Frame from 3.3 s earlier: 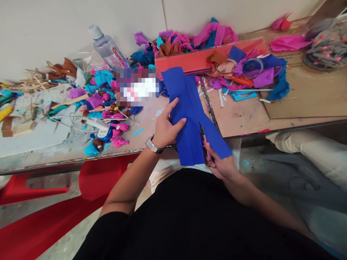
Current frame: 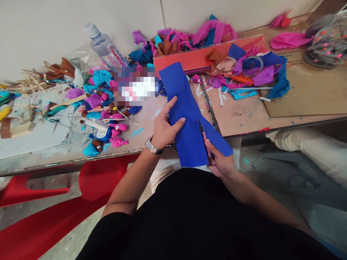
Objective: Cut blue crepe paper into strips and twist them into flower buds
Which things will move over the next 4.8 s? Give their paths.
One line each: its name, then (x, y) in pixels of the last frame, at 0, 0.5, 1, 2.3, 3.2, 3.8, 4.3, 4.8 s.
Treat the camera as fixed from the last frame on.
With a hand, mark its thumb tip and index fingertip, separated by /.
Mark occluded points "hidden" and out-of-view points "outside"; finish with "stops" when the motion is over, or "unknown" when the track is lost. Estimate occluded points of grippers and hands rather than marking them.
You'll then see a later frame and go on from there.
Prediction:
blue crepe paper sheet: (187, 116) (185, 116) (185, 118) (186, 122) (184, 121) (184, 125) (236, 105) (200, 122)
pink-handled scissors: (204, 137) (205, 140) (205, 137) (201, 142) (201, 144) (201, 144) (221, 153) (207, 147)
left hand: (185, 120)/(177, 97) (184, 119)/(174, 95) (186, 123)/(179, 96) (187, 120)/(188, 113) (182, 119)/(184, 110) (181, 120)/(188, 115) (218, 131)/(244, 124) (191, 126)/(194, 117)
right hand: (204, 139)/(200, 133) (206, 143)/(204, 142) (206, 140)/(201, 146) (198, 148)/(195, 143) (203, 147)/(201, 157) (200, 148)/(199, 149) (211, 156)/(218, 159) (207, 148)/(205, 149)

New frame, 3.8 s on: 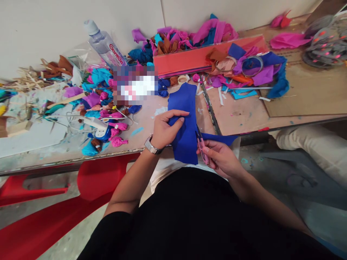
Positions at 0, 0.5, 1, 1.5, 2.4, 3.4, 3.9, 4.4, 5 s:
blue crepe paper sheet: (184, 124) (238, 104) (200, 122) (198, 123) (196, 124) stops
pink-handled scissors: (202, 144) (221, 153) (207, 147) (207, 148) (204, 146) (205, 147) (205, 146) (205, 147) (206, 149)
left hand: (181, 119)/(188, 115) (219, 131)/(246, 123) (192, 125)/(194, 116) (192, 132)/(188, 112) (190, 134)/(186, 113) stops
right hand: (200, 147)/(199, 149) (211, 155)/(218, 159) (207, 148)/(205, 148) (207, 147)/(203, 146) (203, 145)/(202, 145) (204, 147)/(202, 147) (205, 147)/(203, 145) (205, 147)/(203, 147) (207, 149)/(203, 148)

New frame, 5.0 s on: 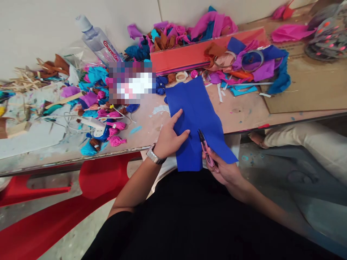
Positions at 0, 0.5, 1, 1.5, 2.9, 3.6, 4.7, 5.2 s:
pink-handled scissors: (205, 147) (204, 147) (204, 145) (203, 143) (202, 138) (203, 141) (201, 137) (201, 136)
right hand: (205, 147)/(202, 146) (204, 148)/(202, 147) (205, 145)/(202, 145) (203, 143)/(202, 145) (201, 139)/(203, 142) (202, 142)/(203, 144) (200, 138)/(200, 138) unknown

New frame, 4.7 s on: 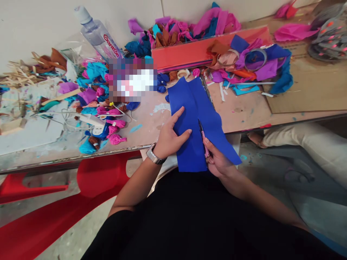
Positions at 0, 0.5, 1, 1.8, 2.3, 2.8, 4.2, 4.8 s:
blue crepe paper sheet: (195, 123) (194, 123) (193, 124) (193, 127) (194, 129) (193, 129) (195, 134) (195, 137)
left hand: (192, 131)/(185, 108) (193, 131)/(184, 107) (193, 133)/(185, 108) (193, 134)/(185, 110) (194, 137)/(185, 111) (194, 139)/(186, 113) (196, 144)/(187, 117) (196, 147)/(188, 120)

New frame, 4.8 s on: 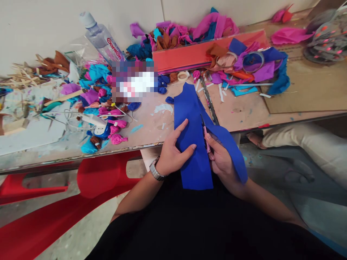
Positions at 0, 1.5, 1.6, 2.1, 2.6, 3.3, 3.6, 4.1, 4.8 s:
blue crepe paper sheet: (195, 136) (191, 133) (191, 130) (192, 122) (187, 126) stops
pink-handled scissors: (205, 132) (207, 135) (207, 135) (209, 136) (204, 137) (201, 139) (202, 138) (202, 137) (203, 136)
left hand: (196, 146)/(188, 119) (187, 134)/(183, 113) (185, 126)/(185, 111) (192, 125)/(190, 114) (188, 128)/(181, 105) (186, 128)/(176, 104) (188, 129)/(177, 104) (188, 129)/(178, 104) (189, 132)/(180, 106)
right hand: (205, 132)/(207, 144) (206, 135)/(204, 139) (206, 136)/(203, 136) (209, 136)/(205, 139) (204, 139)/(200, 137) (202, 142)/(199, 141) (202, 142)/(199, 140) (202, 141)/(199, 139) (204, 137)/(197, 137)

